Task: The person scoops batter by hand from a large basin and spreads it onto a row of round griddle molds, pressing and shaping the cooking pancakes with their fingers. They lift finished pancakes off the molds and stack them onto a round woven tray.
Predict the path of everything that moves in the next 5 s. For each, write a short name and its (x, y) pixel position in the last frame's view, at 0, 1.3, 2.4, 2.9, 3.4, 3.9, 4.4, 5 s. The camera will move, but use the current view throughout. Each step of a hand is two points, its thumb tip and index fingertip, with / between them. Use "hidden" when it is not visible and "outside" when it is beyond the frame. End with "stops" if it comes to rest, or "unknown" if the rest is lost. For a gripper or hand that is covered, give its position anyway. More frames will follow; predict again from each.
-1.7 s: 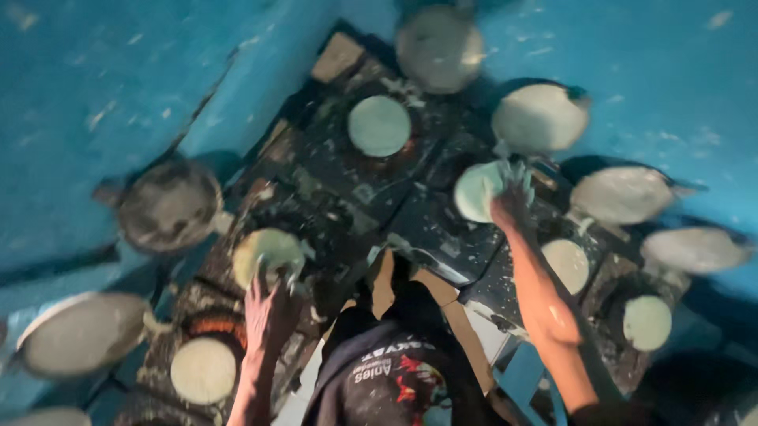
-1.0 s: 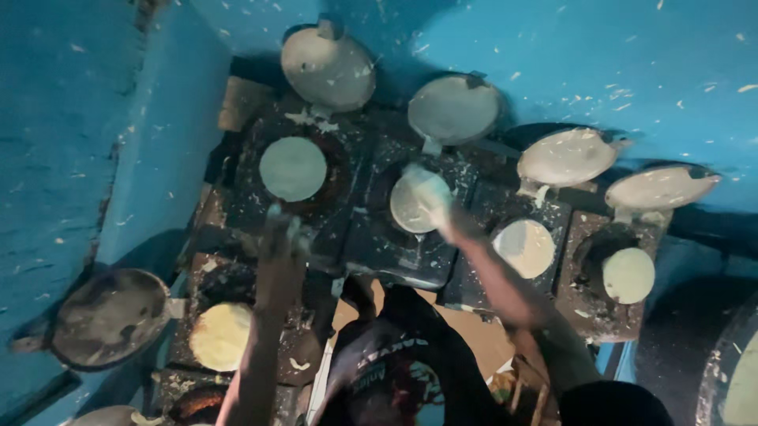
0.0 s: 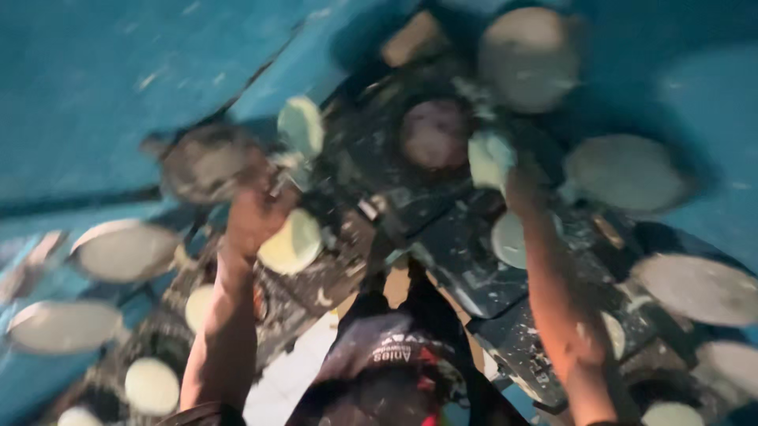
lump of sticky white batter: (490, 160) (466, 115) (481, 176) (324, 234) (299, 227) (310, 210) (344, 164) (287, 282)
stack of thin pale yellow pancakes: (290, 241) (294, 235) (292, 227) (169, 287) (218, 305) (212, 306) (222, 302) (148, 323)
left hand: (294, 185)/(291, 159) (319, 270)/(307, 247) (283, 248)/(288, 229) (182, 321)/(179, 305) (239, 343)/(228, 324) (231, 336)/(213, 315) (252, 340)/(230, 314) (125, 339)/(141, 327)
right hand: (502, 160)/(505, 159) (454, 123)/(467, 104) (523, 144)/(487, 141) (317, 242)/(305, 240) (291, 232)/(291, 207) (289, 218)/(295, 194) (326, 157)/(340, 147) (272, 300)/(266, 292)

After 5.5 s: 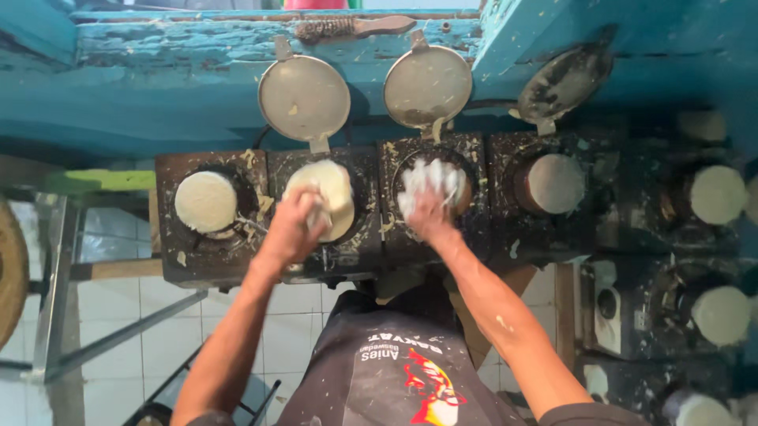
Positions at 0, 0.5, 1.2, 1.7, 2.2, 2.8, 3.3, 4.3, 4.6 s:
lump of sticky white batter: (431, 183) (439, 191) (465, 175) (481, 193) (344, 200) (325, 200) (315, 211) (405, 187) (345, 215)
stack of thin pale yellow pancakes: (322, 196) (327, 210) (324, 210) (324, 205) (181, 170) (211, 192) (212, 196) (212, 193) (135, 187)
left hand: (326, 221)/(322, 201) (318, 249)/(330, 230) (307, 257)/(317, 232) (313, 231)/(315, 216) (193, 206)/(187, 190) (235, 219)/(219, 201) (243, 236)/(224, 211) (235, 219)/(222, 206) (111, 201)/(133, 194)
right hand: (406, 198)/(405, 173) (407, 200)/(421, 171) (465, 171)/(468, 157) (503, 163)/(465, 171) (336, 202)/(323, 193) (306, 216)/(311, 187) (313, 191)/(326, 178) (391, 152)/(396, 166) (356, 177)/(339, 181)

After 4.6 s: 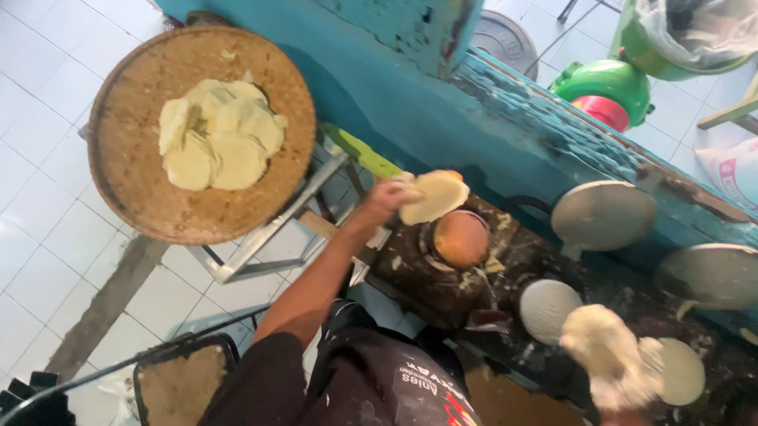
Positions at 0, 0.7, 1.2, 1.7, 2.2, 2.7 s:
lump of sticky white batter: (604, 346) (471, 284) (465, 306) (479, 233) (466, 238) (479, 245)
stack of thin pale yellow pancakes: (434, 196) (189, 93) (201, 97) stops
left hand: (414, 197)/(418, 196) (176, 90)/(172, 77) (197, 94)/(186, 78) (294, 147)/(306, 133) (415, 203)/(436, 211) (417, 212)/(436, 219)
right hand: (662, 332)/(608, 309) (492, 255)/(473, 252) (507, 290)/(494, 283) (454, 236)/(462, 223) (432, 233)/(440, 227) (484, 230)/(496, 223)

